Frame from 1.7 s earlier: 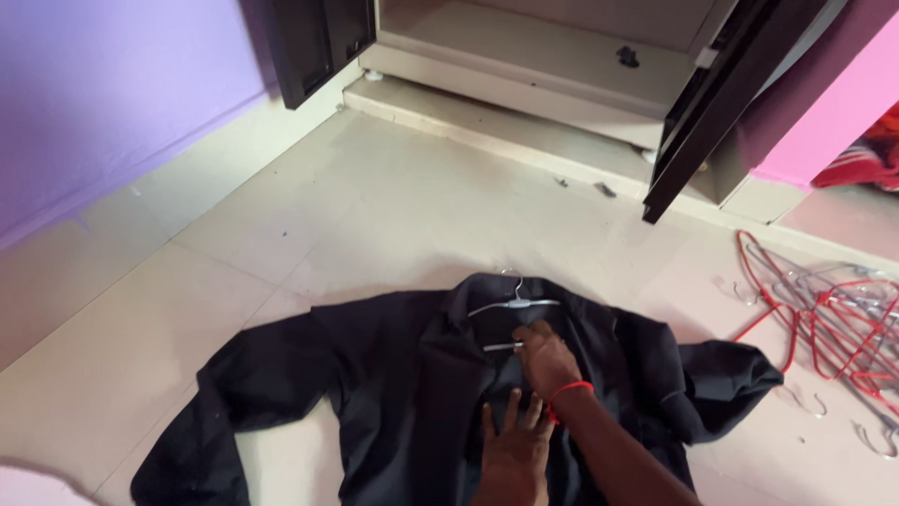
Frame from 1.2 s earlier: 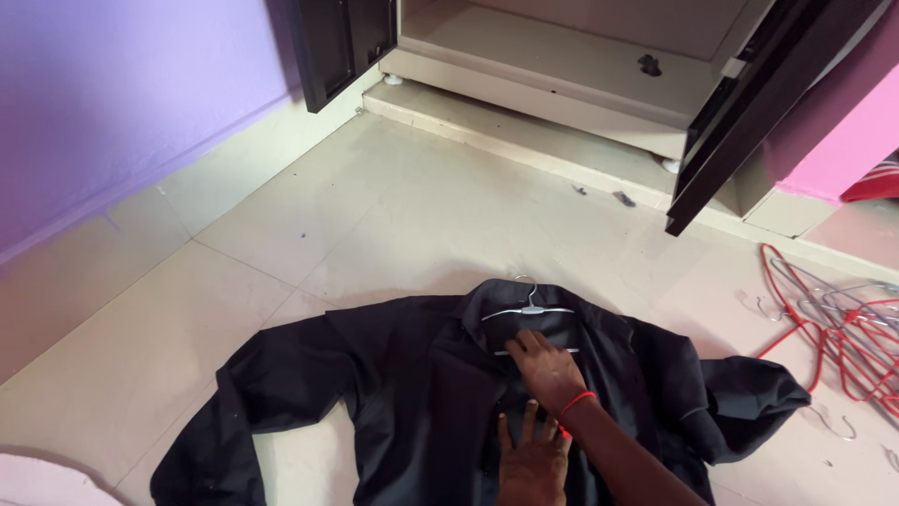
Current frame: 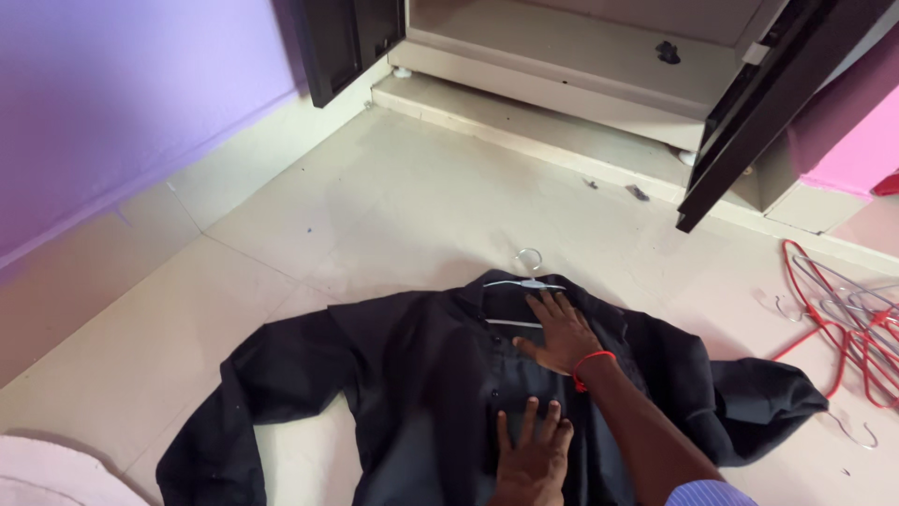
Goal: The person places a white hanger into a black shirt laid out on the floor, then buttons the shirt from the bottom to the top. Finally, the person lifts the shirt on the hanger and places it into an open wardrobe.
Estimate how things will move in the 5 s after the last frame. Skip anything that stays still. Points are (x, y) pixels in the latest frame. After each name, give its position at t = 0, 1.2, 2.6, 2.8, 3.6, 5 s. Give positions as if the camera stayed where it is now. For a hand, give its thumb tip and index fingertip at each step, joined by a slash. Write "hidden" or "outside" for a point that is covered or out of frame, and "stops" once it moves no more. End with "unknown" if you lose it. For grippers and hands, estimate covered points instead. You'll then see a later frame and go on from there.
black long-sleeved shirt: (499, 433) outside outside outside outside outside
left hand: (562, 496)/(564, 423) outside outside outside outside outside
right hand: (517, 342)/(529, 294) outside outside outside outside outside

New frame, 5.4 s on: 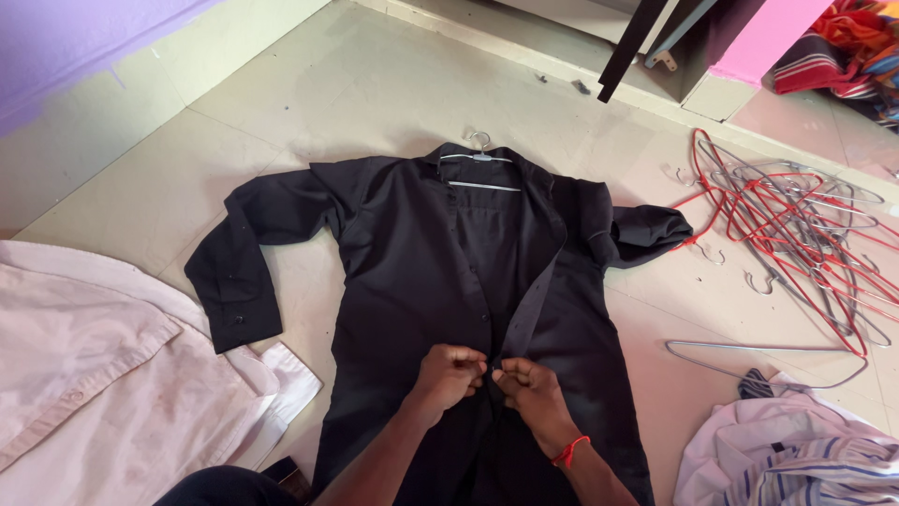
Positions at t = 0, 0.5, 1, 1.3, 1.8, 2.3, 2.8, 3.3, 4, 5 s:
left hand: (484, 365)/(487, 363) (483, 370)/(488, 369) (486, 367)/(486, 369) (485, 366)/(483, 367) (489, 361)/(491, 365) (479, 363)/(479, 362) (480, 368)/(479, 364) (488, 375)/(485, 359) (477, 398)/(474, 386) (468, 347)/(469, 343)
right hand: (494, 373)/(490, 376) (501, 371)/(491, 374) (500, 371)/(490, 373) (497, 372)/(490, 377) (498, 372)/(494, 373) (490, 378)/(488, 371) (494, 379)/(489, 376) (501, 376)/(494, 373) (497, 349)/(508, 345) (485, 325)/(494, 342)

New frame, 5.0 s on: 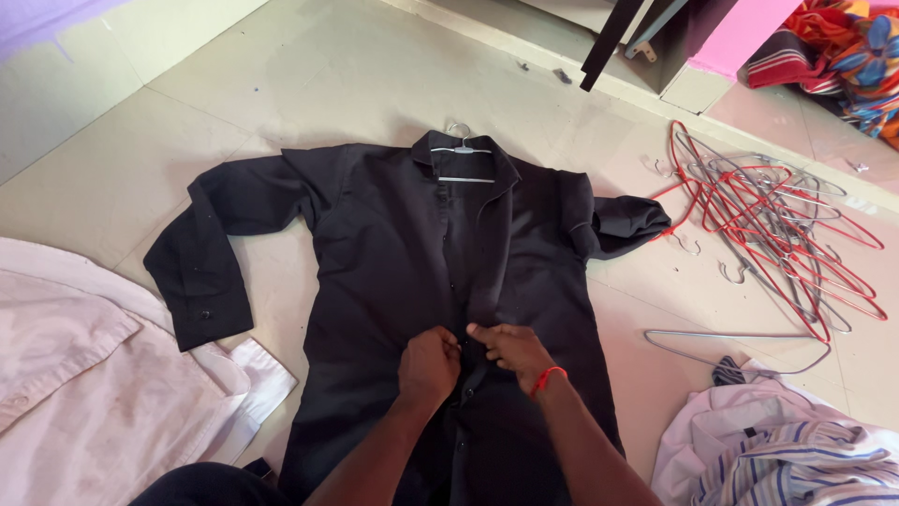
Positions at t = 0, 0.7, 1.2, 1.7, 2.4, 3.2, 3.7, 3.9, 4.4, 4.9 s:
left hand: (453, 350)/(454, 346) (462, 354)/(460, 335) (460, 343)/(464, 346) (462, 340)/(465, 344) (465, 339)/(467, 350) (463, 338)/(465, 342) (464, 338)/(463, 350) (459, 337)/(461, 342) (459, 339)/(461, 342) (469, 368)/(469, 355)
right hand: (471, 326)/(479, 343) (493, 327)/(486, 332) (487, 338)/(481, 339) (480, 337)/(477, 338) (475, 339)/(471, 339) (472, 342)/(471, 338) (460, 349)/(465, 343) (471, 338)/(466, 340) (473, 338)/(470, 337) (469, 311)/(490, 308)

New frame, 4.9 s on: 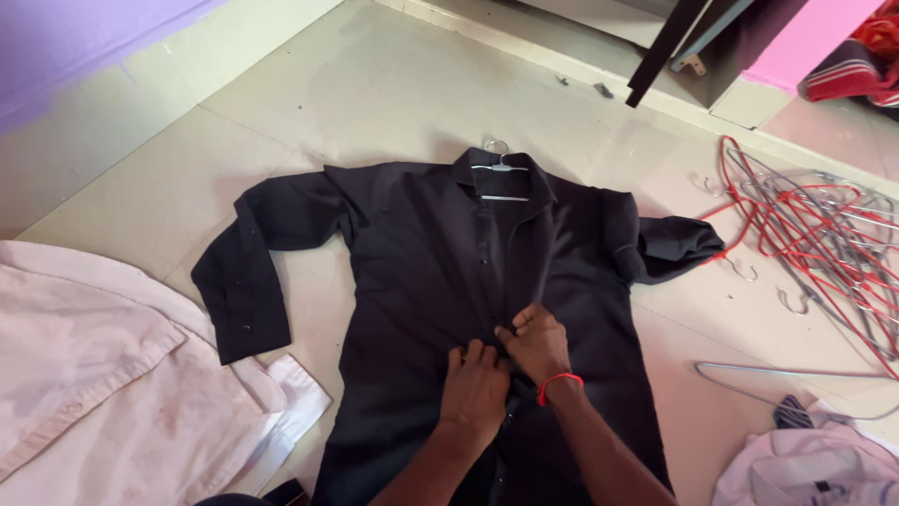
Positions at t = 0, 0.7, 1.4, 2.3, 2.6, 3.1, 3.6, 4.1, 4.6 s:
left hand: (496, 389)/(496, 375) (494, 348)/(497, 344) (482, 313)/(484, 316) (486, 310)/(486, 315) (487, 307)/(484, 313) (484, 308)/(486, 314) (483, 312)/(487, 316) (497, 317)/(497, 325) (502, 320)/(500, 324)
right hand: (497, 330)/(518, 327) (503, 306)/(504, 315) (499, 304)/(493, 315) (500, 302)/(497, 319) (495, 316)/(494, 310) (492, 314)/(493, 314) (497, 308)/(491, 316) (496, 298)/(499, 305) (497, 274)/(509, 271)

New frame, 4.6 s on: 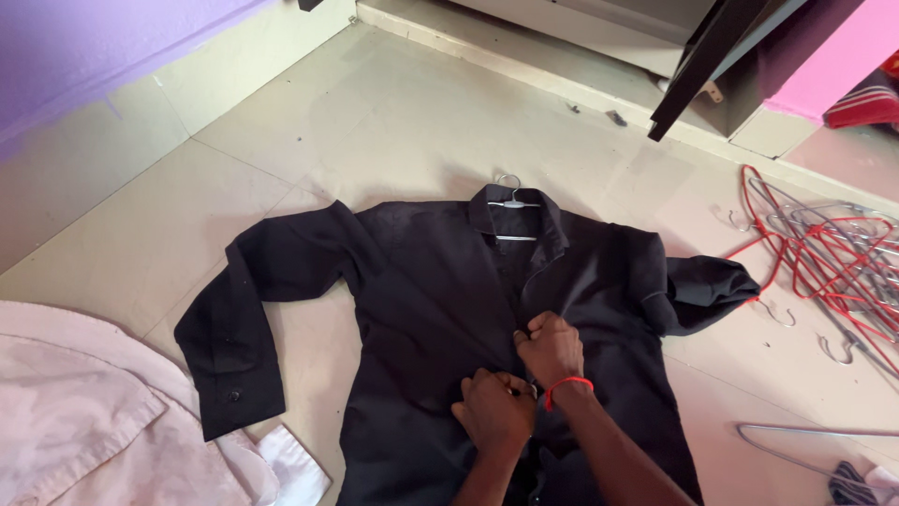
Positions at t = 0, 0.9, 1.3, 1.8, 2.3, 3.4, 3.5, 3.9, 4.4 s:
left hand: (527, 392)/(525, 398) (510, 332)/(499, 324) (507, 327)/(507, 329) stops

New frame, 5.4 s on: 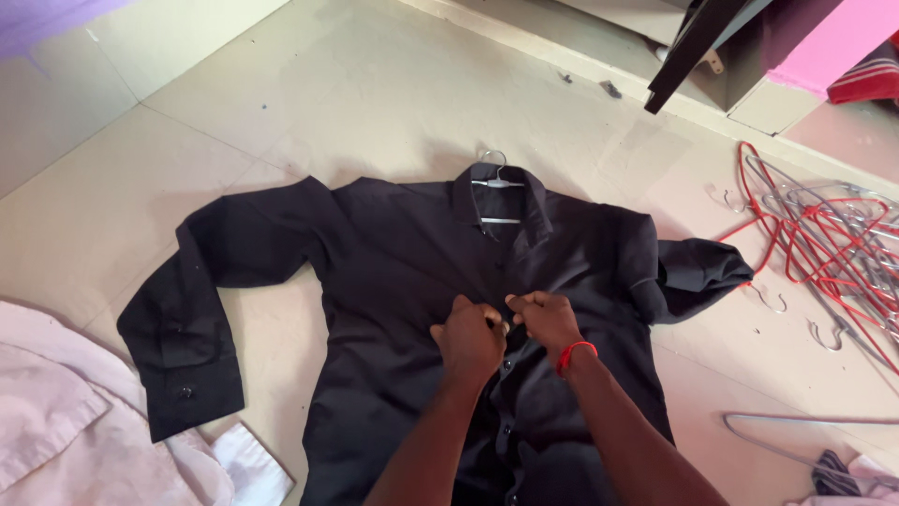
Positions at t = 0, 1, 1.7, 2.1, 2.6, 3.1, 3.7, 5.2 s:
left hand: (503, 330)/(497, 326) (502, 299)/(501, 308) (499, 264)/(495, 265) (499, 269)/(500, 274) (500, 272)/(500, 277) (500, 270)/(498, 276) (505, 266)/(497, 277) (509, 270)/(499, 269)
right hand: (508, 299)/(513, 314) (514, 266)/(510, 268) (511, 268)/(515, 280) (511, 275)/(510, 279) (510, 276)/(510, 268) (512, 271)/(509, 270) (507, 276)/(508, 272) (519, 240)/(519, 245)

